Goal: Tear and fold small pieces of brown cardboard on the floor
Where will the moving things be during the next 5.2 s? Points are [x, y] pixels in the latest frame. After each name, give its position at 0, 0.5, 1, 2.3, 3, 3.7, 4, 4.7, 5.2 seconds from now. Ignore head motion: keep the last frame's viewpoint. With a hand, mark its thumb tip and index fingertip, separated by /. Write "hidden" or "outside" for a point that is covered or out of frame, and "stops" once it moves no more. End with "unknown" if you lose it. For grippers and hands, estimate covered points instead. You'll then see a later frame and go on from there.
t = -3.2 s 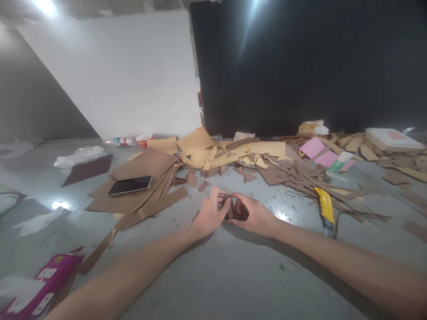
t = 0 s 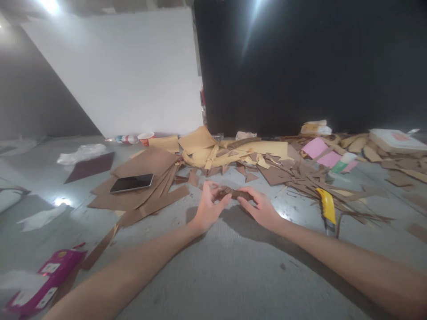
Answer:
short brown cardboard strip: [235, 194] [234, 193] [233, 189] [239, 188] [243, 191] [241, 187] stops
left hand: [231, 195]/[220, 188] [229, 191]/[224, 191] [226, 189]/[225, 190] [221, 200]/[221, 184] [221, 200]/[223, 184] [220, 200]/[225, 186] [225, 196]/[228, 189] [228, 194]/[228, 193] [214, 193]/[221, 190]
right hand: [239, 197]/[236, 196] [240, 195]/[237, 196] [243, 189]/[241, 188] [247, 185]/[247, 188] [245, 196]/[241, 198] [236, 210]/[225, 202] [236, 210]/[224, 202] [237, 211]/[224, 204] [240, 204]/[230, 188]

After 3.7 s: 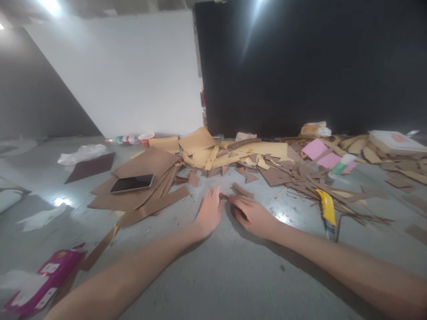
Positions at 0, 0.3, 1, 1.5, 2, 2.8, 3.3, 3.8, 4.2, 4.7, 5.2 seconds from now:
long brown cardboard strip: [155, 205] [155, 205] [155, 205] [155, 205] [155, 205] [163, 202] [165, 201] [201, 191] [198, 198] [197, 205] [187, 214]
left hand: [220, 201]/[225, 187] [225, 197]/[228, 190] [228, 195]/[228, 194] [213, 194]/[221, 191] [220, 203]/[217, 190] [218, 202]/[213, 189] [214, 199]/[210, 189] [219, 199]/[222, 190] [223, 199]/[223, 197] [224, 200]/[219, 201] [218, 206]/[231, 206]
right hand: [236, 211]/[224, 203] [236, 211]/[224, 203] [237, 212]/[224, 205] [239, 205]/[229, 189] [238, 207]/[228, 193] [238, 207]/[228, 196] [238, 207]/[228, 196] [238, 207]/[228, 197] [238, 207]/[228, 196] [237, 207]/[228, 196] [244, 191]/[239, 180]

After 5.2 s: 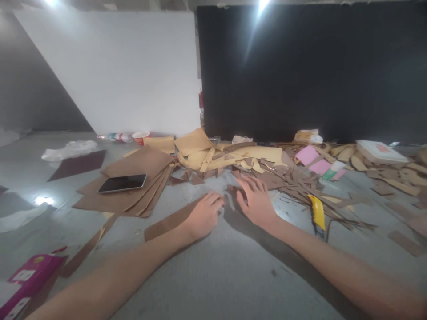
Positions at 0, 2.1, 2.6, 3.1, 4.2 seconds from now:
yellow utility knife: [318, 215] [331, 213] stops
left hand: [212, 210]/[225, 210] [217, 195]/[221, 194] [220, 198]/[221, 197] [221, 196]/[220, 197] [225, 201]/[222, 202]
right hand: [238, 194]/[234, 183] [278, 204]/[276, 197] [221, 209]/[218, 205] [225, 200]/[227, 206] [226, 198]/[228, 191]

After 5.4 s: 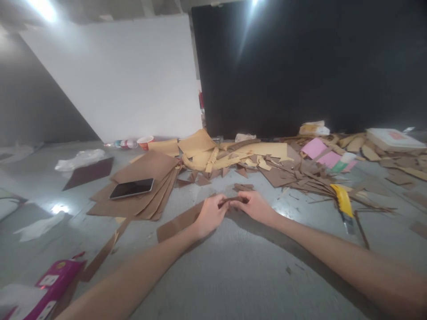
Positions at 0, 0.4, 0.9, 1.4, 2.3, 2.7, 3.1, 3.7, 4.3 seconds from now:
left hand: [233, 201]/[230, 209] [233, 200]/[230, 208] [230, 198]/[226, 207] [231, 199]/[228, 208] [234, 217]/[235, 207] stops
right hand: [230, 202]/[240, 210] [233, 198]/[237, 209] [240, 194]/[241, 200] [234, 197]/[239, 204] [235, 199]/[236, 199] [237, 198]/[238, 201] [244, 202]/[235, 204] [245, 202]/[236, 204] [245, 203]/[238, 208]

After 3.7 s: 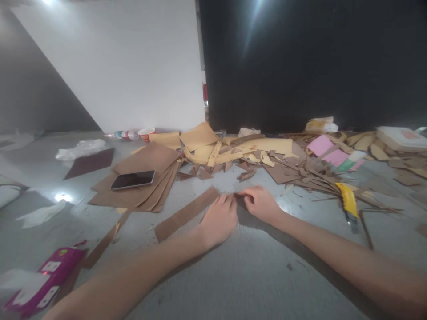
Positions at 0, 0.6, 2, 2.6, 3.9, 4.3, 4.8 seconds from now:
right hand: [247, 197]/[238, 199] [247, 198]/[240, 203] [246, 200]/[243, 207] [247, 200]/[248, 208] stops

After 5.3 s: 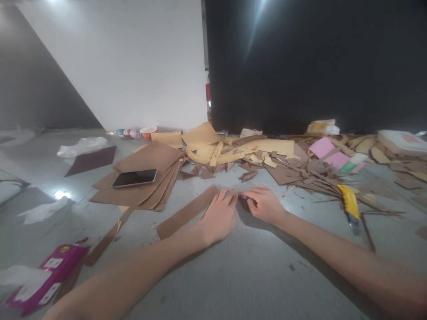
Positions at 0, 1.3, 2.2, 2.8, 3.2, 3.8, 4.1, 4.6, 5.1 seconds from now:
right hand: [250, 198]/[242, 201] [244, 200]/[236, 195] [238, 197]/[238, 200] [240, 194]/[242, 199] [241, 193]/[244, 197] [245, 195]/[250, 207] [244, 198]/[250, 208] [245, 197]/[251, 208] [245, 193]/[248, 202]

